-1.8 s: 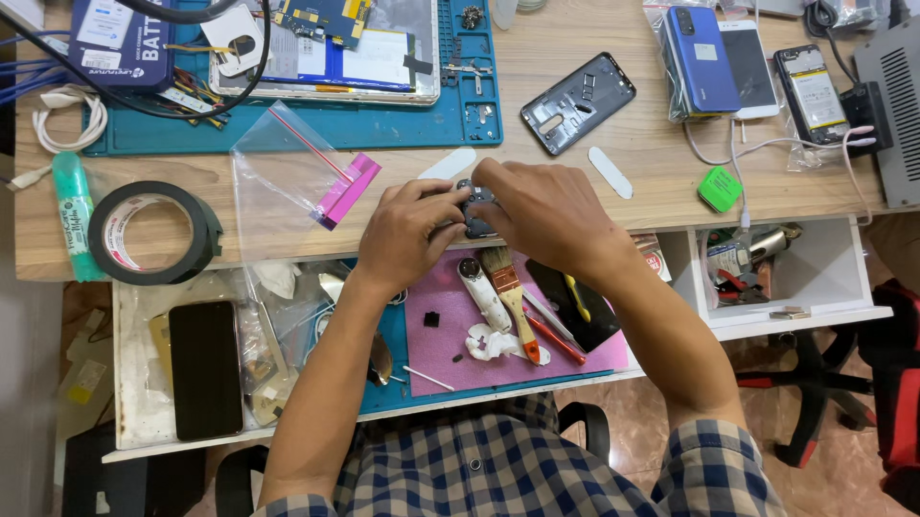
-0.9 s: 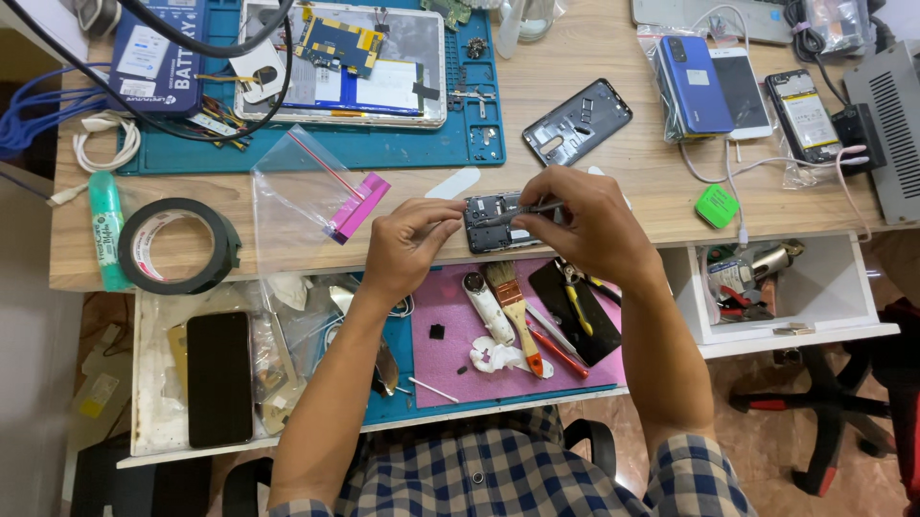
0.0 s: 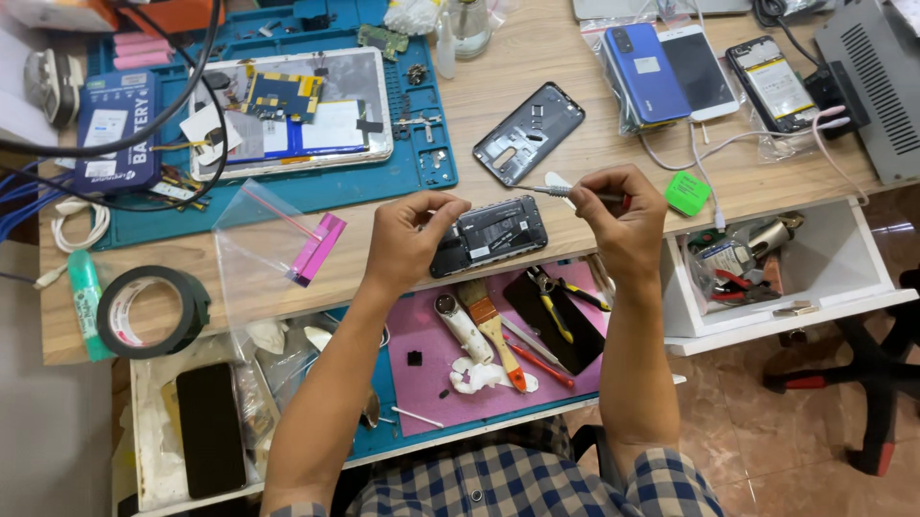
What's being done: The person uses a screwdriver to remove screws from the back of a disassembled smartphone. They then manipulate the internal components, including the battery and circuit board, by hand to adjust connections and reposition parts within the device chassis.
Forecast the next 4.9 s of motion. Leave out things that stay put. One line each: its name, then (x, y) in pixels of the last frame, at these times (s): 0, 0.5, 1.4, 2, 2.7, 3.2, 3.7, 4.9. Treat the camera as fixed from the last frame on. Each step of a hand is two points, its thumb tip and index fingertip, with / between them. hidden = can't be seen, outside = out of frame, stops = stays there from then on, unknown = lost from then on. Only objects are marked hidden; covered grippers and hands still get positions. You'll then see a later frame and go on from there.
opened smartphone with exposed battery: (489, 237) (489, 237) (489, 237) (489, 237) (504, 215) (481, 226) (486, 231) (471, 243)
precision screwdriver with red cap: (572, 194) (581, 197) (612, 191) (635, 184) (590, 197) (494, 233) (484, 229) hidden
left hand: (464, 212)/(466, 213) (531, 188)/(528, 184) (535, 175)/(534, 168) (521, 138)/(532, 125) (481, 251)/(467, 200) (454, 274)/(434, 220) (460, 275)/(432, 217) (463, 278)/(426, 213)
right hand: (573, 196)/(588, 191) (585, 199)/(595, 199) (619, 189)/(622, 196) (644, 183)/(646, 193) (579, 207)/(592, 189) (494, 239)/(493, 232) (488, 238)/(485, 231) (447, 214)/(431, 204)

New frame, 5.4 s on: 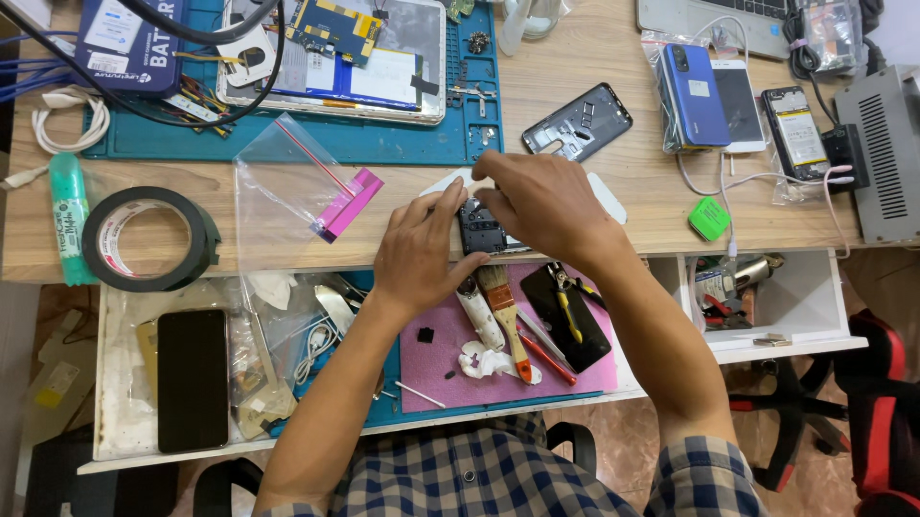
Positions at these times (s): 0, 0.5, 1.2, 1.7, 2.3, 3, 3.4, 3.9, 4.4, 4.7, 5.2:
precision screwdriver with red cap: hidden hidden (497, 199) (503, 198) (507, 186) (507, 191) (495, 188) (481, 184) (479, 192) (485, 190) (495, 186)
left hand: (487, 264)/(462, 185) (488, 263)/(463, 184) (487, 266)/(458, 182) (490, 265)/(457, 183) (461, 226)/(455, 230) (475, 245)/(470, 247) stops
right hand: (489, 200)/(482, 184) (491, 208)/(479, 182) (497, 212)/(484, 184) (498, 211)/(492, 192) (504, 193)/(507, 188) (497, 206)/(494, 198) (479, 197)/(464, 192) (482, 200)/(461, 157) (473, 208)/(467, 171) (479, 191)/(482, 171) (488, 197)/(479, 178)

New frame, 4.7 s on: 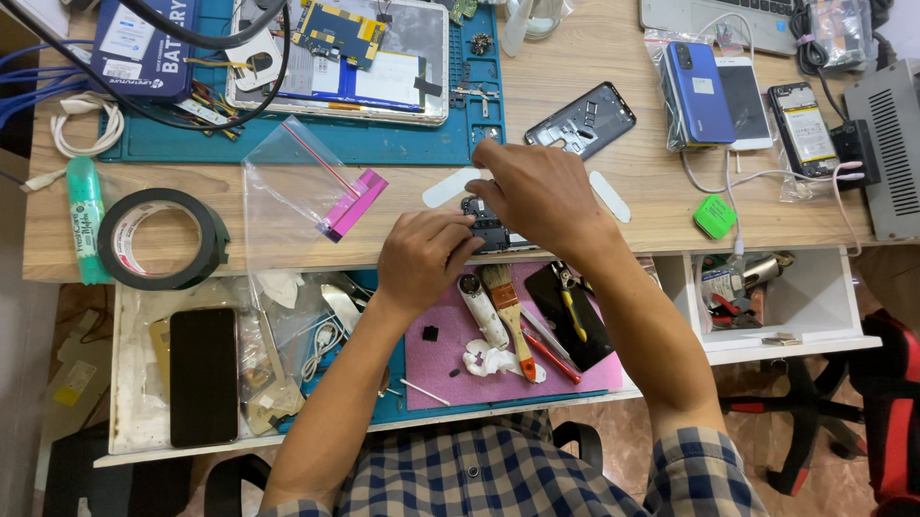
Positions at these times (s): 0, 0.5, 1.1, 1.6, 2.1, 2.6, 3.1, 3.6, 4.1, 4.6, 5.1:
opened smartphone with exposed battery: (503, 234) (506, 232) (509, 227) (544, 223) (544, 223) (544, 223) (544, 223) (539, 188) (518, 220) stops
precision screwdriver with red cap: (488, 189) (498, 185) (504, 185) (580, 207) (629, 210) (694, 195) (683, 206) (693, 174) (543, 203) (569, 187) (566, 197)
left hand: (478, 242)/(470, 245) (476, 243)/(468, 246) (476, 244)/(469, 247) (503, 206)/(510, 204) (569, 200)/(572, 202) (587, 119)/(588, 117) (592, 114)/(599, 102) (521, 250)/(510, 166) (503, 263)/(492, 190) (510, 264)/(492, 189) (509, 263)/(490, 183)
right hand: (481, 191)/(484, 170) (490, 196)/(481, 177) (500, 196)/(495, 174) (587, 215)/(599, 205) (624, 215)/(636, 210) (698, 202)/(706, 207) (699, 208)/(697, 215) (663, 204)/(692, 184) (546, 235)/(535, 204) (570, 213)/(557, 187) (567, 227)/(555, 197)

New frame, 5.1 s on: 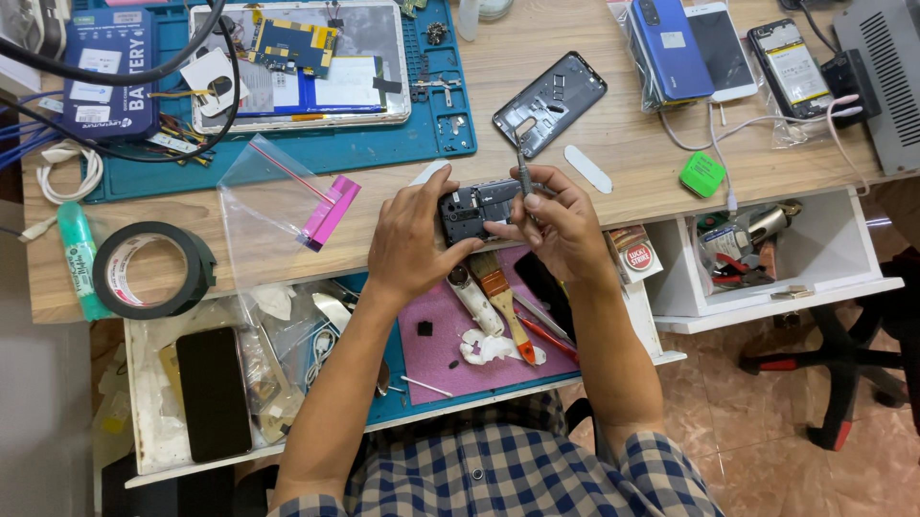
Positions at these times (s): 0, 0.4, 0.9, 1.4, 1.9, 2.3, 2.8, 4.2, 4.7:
precision screwdriver with red cap: (525, 178) (549, 186) (535, 199) (532, 152) (520, 149) (538, 142) (557, 153) (545, 186) hidden
right hand: (528, 208)/(515, 179) (539, 209)/(547, 188) (521, 216)/(513, 206) (518, 163)/(497, 168) (508, 165)/(487, 169) (528, 151)/(507, 157) (540, 172)/(526, 174) (541, 198)/(534, 189) (537, 253)/(517, 183)

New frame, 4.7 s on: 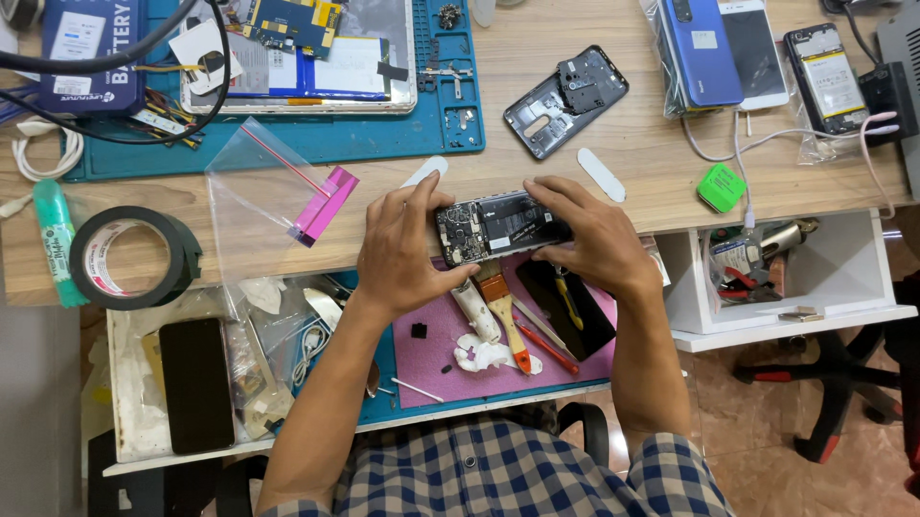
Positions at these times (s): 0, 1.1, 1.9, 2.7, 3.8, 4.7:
opened smartphone with exposed battery: (500, 225) (445, 248) (454, 252) (482, 266) (460, 261) (470, 260)
precision screwdriver with red cap: hidden (545, 220) (517, 196) stops
left hand: (476, 271)/(440, 181) (460, 257)/(436, 212) (450, 254)/(431, 196) (477, 280)/(468, 220) (454, 267)/(440, 203) (475, 282)/(458, 215)
right hand: (540, 263)/(524, 189) (532, 240)/(548, 212) (516, 237)/(511, 220) (569, 309)/(526, 323) (529, 248)/(522, 272) (499, 256)/(497, 242)

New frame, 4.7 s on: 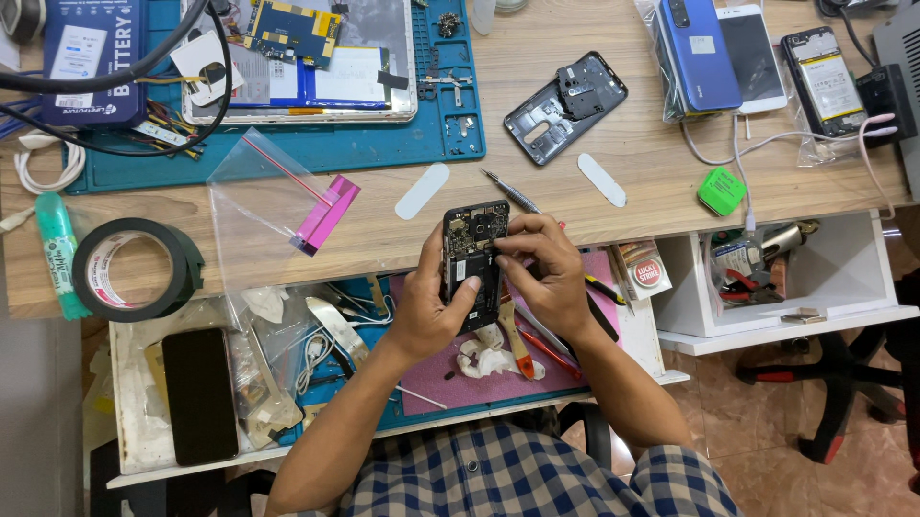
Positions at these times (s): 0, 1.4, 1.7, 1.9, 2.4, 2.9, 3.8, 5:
opened smartphone with exposed battery: (473, 267) (482, 278) (480, 279) (478, 280) (477, 280) (484, 287) stops
left hand: (478, 290)/(460, 223) (485, 293)/(470, 229) (482, 289)/(467, 227) (484, 292)/(467, 229) (476, 281)/(464, 217) (486, 298)/(480, 234) (488, 314)/(489, 248) (487, 299)/(482, 231)
right hand: (502, 263)/(499, 249) (503, 267)/(509, 260) (503, 266)/(507, 259) (503, 266)/(505, 258) (505, 265)/(507, 246) (486, 280)/(483, 276) (488, 284)/(487, 280) (515, 274)/(525, 240)

